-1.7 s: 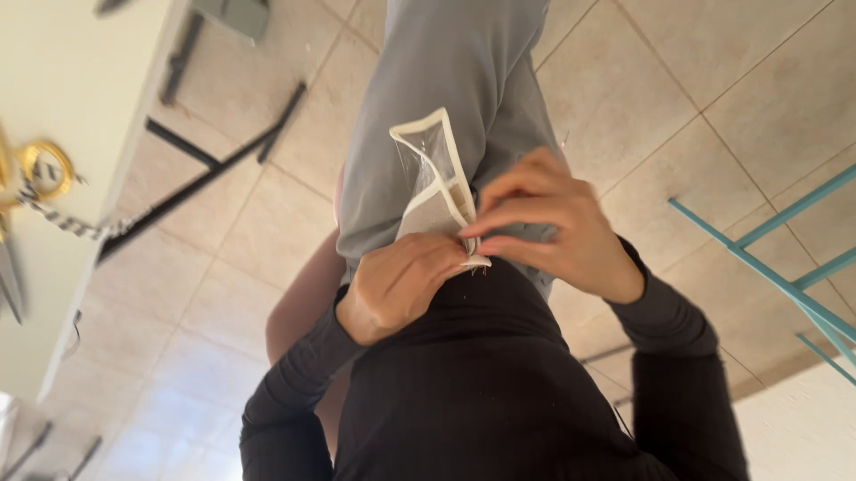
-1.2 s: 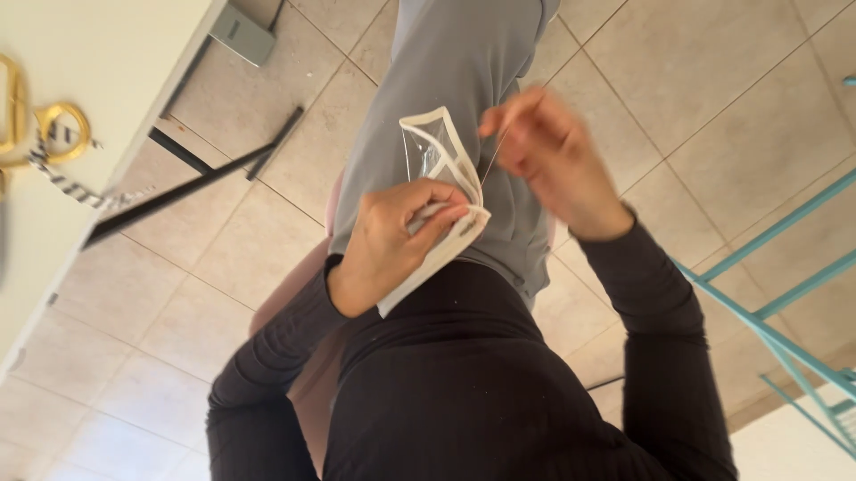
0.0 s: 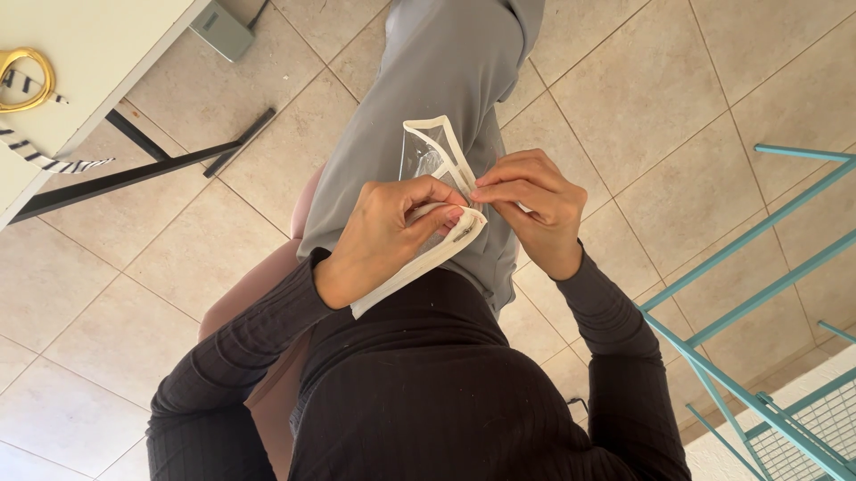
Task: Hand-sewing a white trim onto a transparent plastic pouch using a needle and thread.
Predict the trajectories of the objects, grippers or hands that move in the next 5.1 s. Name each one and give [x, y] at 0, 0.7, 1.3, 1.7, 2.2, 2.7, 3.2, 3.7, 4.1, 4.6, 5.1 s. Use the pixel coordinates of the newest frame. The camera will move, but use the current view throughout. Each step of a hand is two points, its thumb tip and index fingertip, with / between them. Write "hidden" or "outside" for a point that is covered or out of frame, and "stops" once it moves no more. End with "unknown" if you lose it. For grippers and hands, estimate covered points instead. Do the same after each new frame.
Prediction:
transparent pouch with white trim: [439, 200] [439, 200] [444, 197] [445, 195] [449, 190] [447, 195] [444, 190] [457, 177] stops
needle with thread: [471, 198] [468, 198] [471, 194] [474, 198] [470, 201] [480, 331] [459, 217] [473, 204] [475, 206] [479, 206] [484, 205]
left hand: [454, 212]/[459, 210] [459, 209]/[464, 209] [462, 211]/[468, 210] [468, 207]/[473, 208] [465, 200]/[467, 202] [453, 186]/[457, 186] [452, 187]/[452, 180] [453, 193]/[451, 183] [454, 196]/[451, 185] [459, 204]/[449, 195] [459, 209]/[456, 201]
right hand: [475, 185]/[473, 192] [475, 190]/[474, 198] [485, 187]/[480, 195] [484, 193]/[481, 198] [477, 214]/[471, 213] [495, 359]/[480, 361] [462, 224]/[462, 214] [472, 212]/[478, 209] [479, 214]/[484, 209] [486, 213]/[491, 216] [487, 210]/[495, 210]

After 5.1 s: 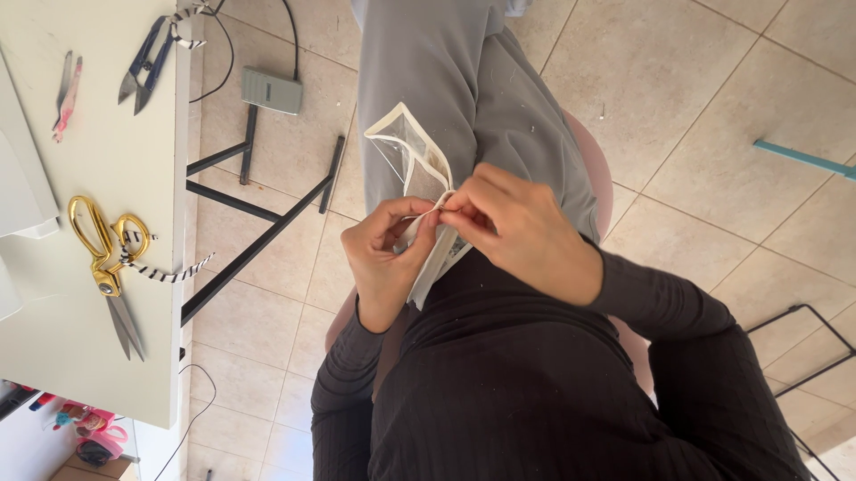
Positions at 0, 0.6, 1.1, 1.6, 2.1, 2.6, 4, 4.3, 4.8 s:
transparent pouch with white trim: [424, 184] [434, 194] [435, 220] [439, 201] [431, 202] [431, 200] [395, 224] [397, 225] [390, 226]
needle with thread: [440, 208] [465, 196] [437, 212] [463, 105] [437, 205] [441, 216] [435, 267] [467, 265] [470, 260]
left hand: [438, 213]/[431, 208] [443, 237]/[439, 221] [449, 239]/[444, 228] [449, 238]/[445, 226] [442, 235]/[440, 223] [445, 229]/[444, 225] [429, 268]/[436, 282] [433, 275]/[427, 278] [438, 279]/[430, 286]
right hand: [447, 211]/[452, 208] [467, 206]/[474, 191] [439, 214]/[449, 216] [483, 25]/[477, 52] [448, 203]/[443, 208] [447, 201]/[445, 217] [449, 288]/[433, 276] [471, 267]/[464, 266] [474, 266]/[467, 268]

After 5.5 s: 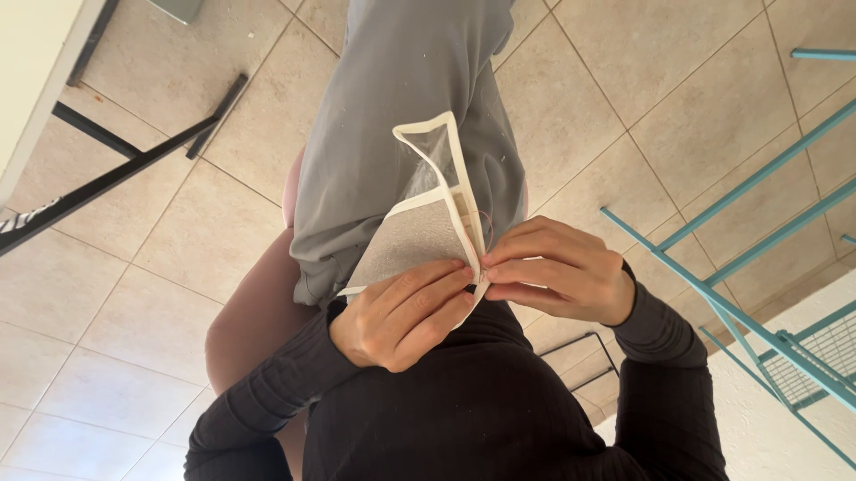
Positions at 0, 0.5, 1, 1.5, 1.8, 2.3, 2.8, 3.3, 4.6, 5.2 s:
transparent pouch with white trim: [428, 220] [434, 199] [431, 176] [454, 205] [478, 221] [476, 224] [470, 225] [471, 230] [452, 219] [441, 215]
needle with thread: [483, 273] hidden hidden hidden hidden [462, 144] [467, 144] [461, 147] [468, 142] [468, 149]
left hand: [461, 296]/[475, 294] [428, 221]/[407, 182] [476, 453]/[495, 368] [434, 159]/[444, 137] [431, 146]/[432, 136] [432, 132]/[428, 128] [425, 131]/[420, 131] [428, 133]/[423, 134] [415, 126]/[416, 134] [402, 159]/[404, 171]
right hand: [484, 276]/[487, 272] [485, 261]/[523, 232] [507, 158]/[495, 115] [408, 130]/[394, 143] [413, 133]/[396, 143] [471, 140]/[458, 148] [472, 149]/[473, 150] [467, 146]/[472, 156] [483, 144]/[478, 142] [523, 205]/[521, 188]

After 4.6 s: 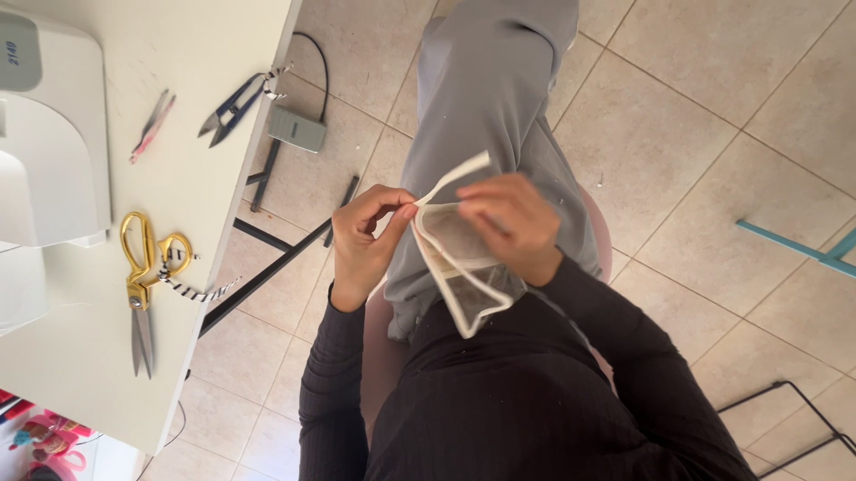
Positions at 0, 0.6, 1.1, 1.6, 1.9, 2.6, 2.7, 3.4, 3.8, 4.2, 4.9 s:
transparent pouch with white trim: [461, 261] [454, 259] [443, 254] [465, 262] [458, 267] [460, 275] [467, 264] [483, 228] [471, 225] [476, 215] [485, 202]
needle with thread: [455, 202] [450, 208] [445, 214] [528, 120] [559, 108] [511, 217] [521, 229] [497, 231] [471, 234] [468, 232] [465, 228]
left hand: [416, 201]/[418, 206] [410, 226]/[421, 233] [433, 225]/[434, 223] [455, 228]/[460, 228] [462, 235]/[467, 237] [462, 248]/[470, 239] [463, 247]/[472, 245] [421, 237]/[423, 231] [439, 232]/[440, 232] [444, 229]/[446, 232] [444, 231]/[449, 232]
right hand: [464, 201]/[465, 199] [492, 239]/[485, 227] [450, 205]/[443, 211] [577, 96]/[582, 104] [588, 82]/[589, 92] [528, 187]/[525, 187] [530, 231]/[526, 220] [513, 235]/[507, 229] [481, 244]/[475, 231] [476, 233]/[476, 228] [474, 228]/[471, 229]

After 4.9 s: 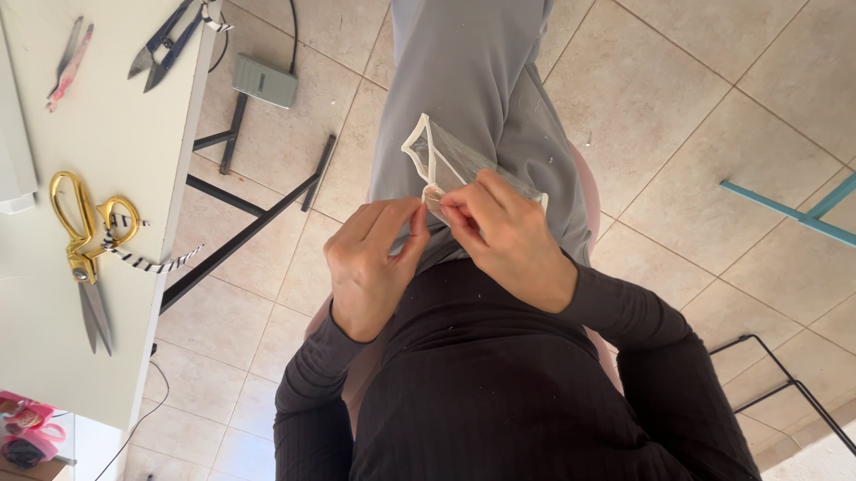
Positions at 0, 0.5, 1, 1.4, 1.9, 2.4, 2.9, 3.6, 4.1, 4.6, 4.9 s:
transparent pouch with white trim: [461, 171] [472, 186] hidden [533, 195] [531, 205] [528, 225] [525, 230] hidden [372, 242] [321, 235] [292, 220]
needle with thread: [439, 200] [433, 206] [431, 205] [425, 196] [389, 180] [409, 193] [352, 157] hidden hidden hidden hidden
dark blue thread snips: [166, 47] [166, 47] [166, 47] [166, 47] [166, 47] [166, 47] [166, 47] [166, 47] [166, 47] [359, 164] [438, 212]
short end strip of white trim: hidden hidden hidden hidden hidden hidden hidden [380, 234] [387, 227] [385, 217] [385, 216]
left hand: [415, 204]/[421, 205] [418, 209]/[419, 213] [419, 198]/[426, 203] [425, 190]/[426, 198] [381, 166]/[385, 165] [403, 186]/[408, 195] [344, 164]/[346, 160] [417, 220]/[417, 206] [393, 210]/[396, 191] [389, 198]/[390, 188] [383, 196]/[387, 185]
right hand: [449, 200]/[446, 202] [449, 203]/[444, 211] [443, 196]/[438, 207] [457, 224]/[463, 200] [467, 226]/[464, 206] [469, 225]/[463, 208] [468, 230]/[462, 212] [438, 197]/[431, 194] [249, 66]/[189, 48] [276, 76]/[276, 90] [427, 221]/[428, 220]

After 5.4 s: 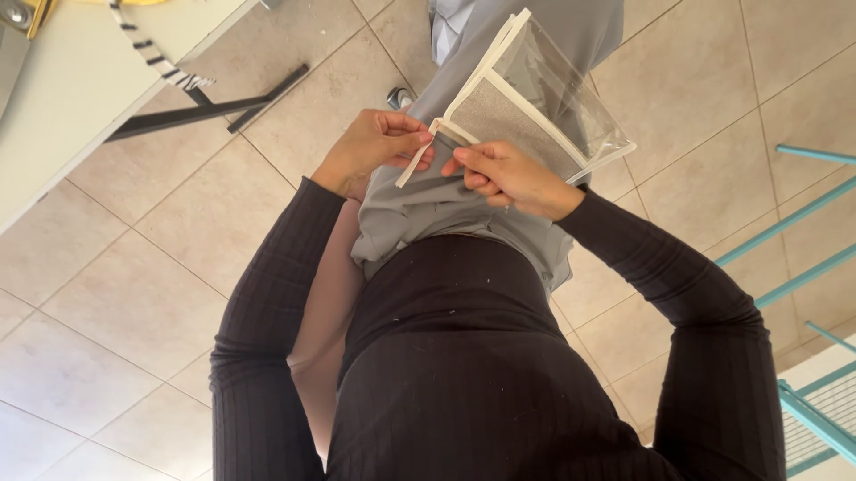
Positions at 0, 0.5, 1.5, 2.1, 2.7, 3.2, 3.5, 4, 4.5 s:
transparent pouch with white trim: [532, 104] [510, 117] [520, 114] [528, 112] [530, 136] [530, 136] [530, 136] [521, 116] [503, 138]
dark blue thread snips: [452, 144] [458, 139] [454, 131] [456, 128] [460, 196] [467, 184] [494, 172] [511, 158] [443, 105]
short end strip of white trim: [413, 163] [410, 159] [406, 154] [407, 153] [370, 145] hidden hidden hidden hidden
left hand: [425, 139]/[428, 137] [424, 138]/[426, 136] [422, 132]/[424, 131] [422, 133]/[424, 130] [385, 130]/[386, 129] unknown
right hand: [460, 151]/[449, 171] [453, 142]/[451, 166] [449, 137]/[451, 159] [452, 138]/[455, 158] [452, 170]/[459, 196] [478, 195]/[464, 205] [500, 181]/[482, 187] [499, 162]/[498, 158] [437, 116]/[477, 105]

